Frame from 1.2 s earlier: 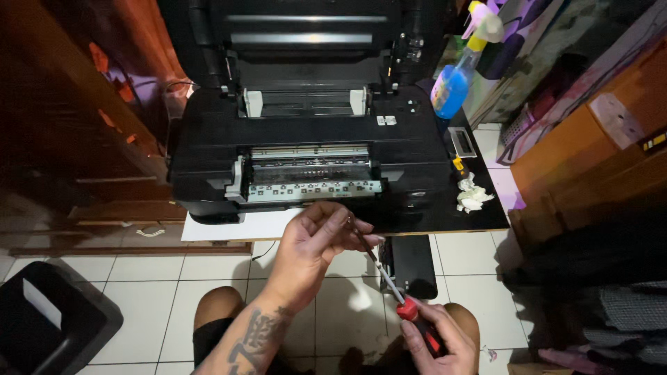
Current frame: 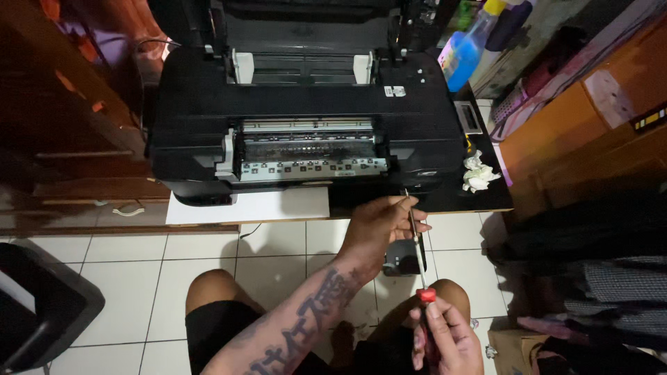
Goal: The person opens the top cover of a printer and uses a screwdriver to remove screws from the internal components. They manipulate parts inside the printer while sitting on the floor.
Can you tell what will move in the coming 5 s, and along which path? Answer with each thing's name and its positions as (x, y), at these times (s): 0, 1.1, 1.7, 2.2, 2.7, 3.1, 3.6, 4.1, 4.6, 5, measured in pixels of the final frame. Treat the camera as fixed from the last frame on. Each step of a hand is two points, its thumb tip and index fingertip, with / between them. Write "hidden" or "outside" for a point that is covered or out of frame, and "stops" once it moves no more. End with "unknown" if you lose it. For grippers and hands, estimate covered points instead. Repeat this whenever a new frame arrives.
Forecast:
left hand: (411, 200)/(418, 204) (414, 210)/(425, 225) (415, 212)/(428, 225) (419, 211)/(428, 225) (392, 191)/(383, 169) (384, 188)/(376, 198) (382, 186)/(374, 203) (387, 188)/(376, 198) (388, 190)/(383, 193) (388, 189)/(384, 191)
right hand: (432, 311)/(422, 296) (439, 299)/(401, 286) (437, 299)/(410, 280) (446, 297)/(422, 282) (453, 290)/(429, 291) (454, 289)/(416, 288) (438, 295)/(425, 290) (436, 294)/(422, 272) (438, 296)/(421, 278) (437, 293)/(430, 271)

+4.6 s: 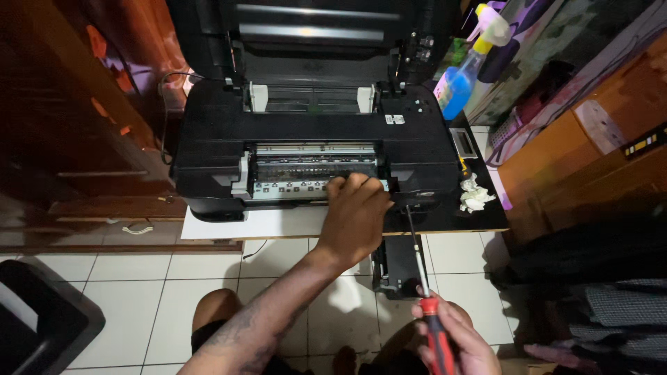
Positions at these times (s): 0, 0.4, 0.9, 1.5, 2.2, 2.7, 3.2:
red and black screwdriver: (427, 299) (430, 298) (432, 300) (511, 306) (604, 179) (559, 156) (552, 149)
right hand: (440, 310)/(423, 293) (439, 307)/(432, 287) (443, 305)/(427, 281) (516, 341)/(512, 302) (581, 158)/(581, 163) (544, 134)/(530, 150) (541, 131)/(527, 146)

